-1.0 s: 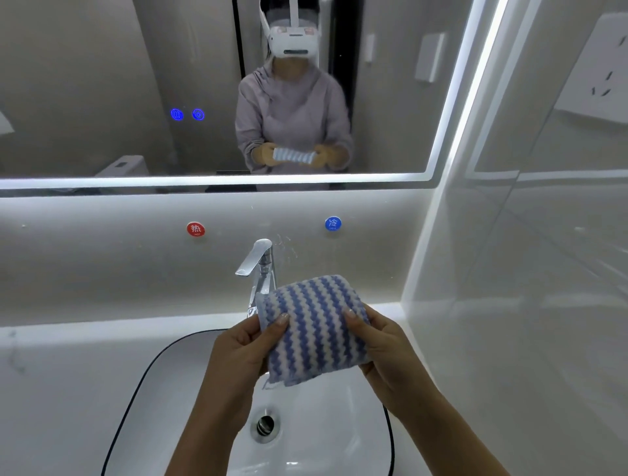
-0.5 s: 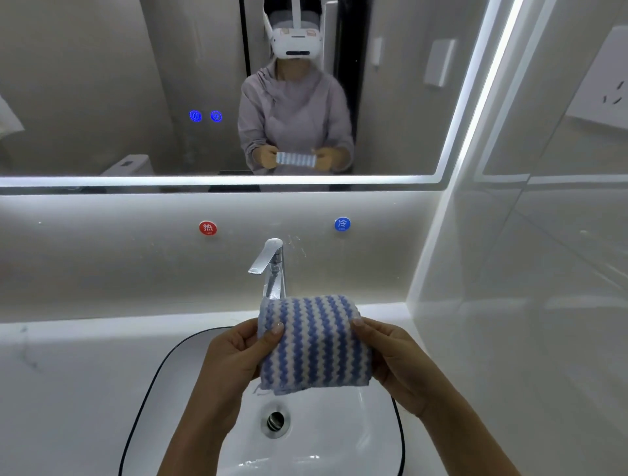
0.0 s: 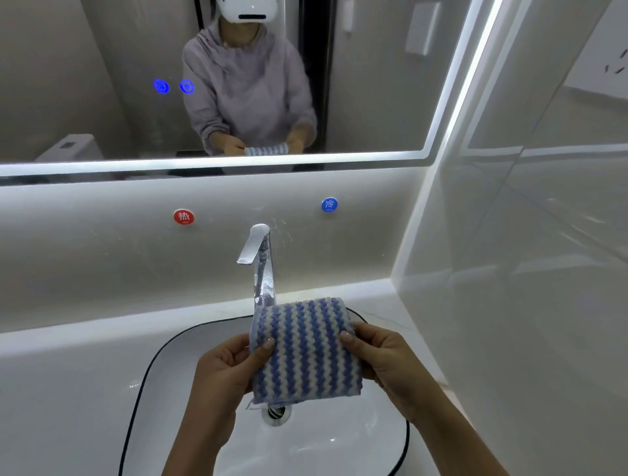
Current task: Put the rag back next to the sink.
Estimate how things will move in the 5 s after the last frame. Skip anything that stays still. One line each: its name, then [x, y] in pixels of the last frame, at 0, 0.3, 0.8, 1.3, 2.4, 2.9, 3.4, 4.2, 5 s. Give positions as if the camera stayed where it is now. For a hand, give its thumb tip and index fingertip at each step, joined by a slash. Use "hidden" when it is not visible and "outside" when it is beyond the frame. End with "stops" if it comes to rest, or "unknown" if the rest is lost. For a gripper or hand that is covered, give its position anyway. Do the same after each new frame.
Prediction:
blue and white striped rag: [305, 350] [315, 353] [397, 338] [409, 329] [394, 293] [386, 317] [383, 328] [379, 321] [379, 316]
left hand: [270, 349]/[275, 338] [284, 351]/[285, 341] [372, 332]/[369, 328] [385, 324]/[382, 318] [380, 286]/[383, 286] [371, 314]/[376, 316] [369, 323]/[366, 327] [384, 330]/[363, 317] [394, 318]/[371, 314]
right hand: [343, 335]/[329, 328] [349, 338]/[337, 331] [421, 322]/[411, 315] [431, 313]/[421, 306] [402, 287]/[399, 284] [395, 311]/[390, 308] [396, 321]/[390, 321] [391, 332]/[394, 312] [394, 321]/[399, 306]

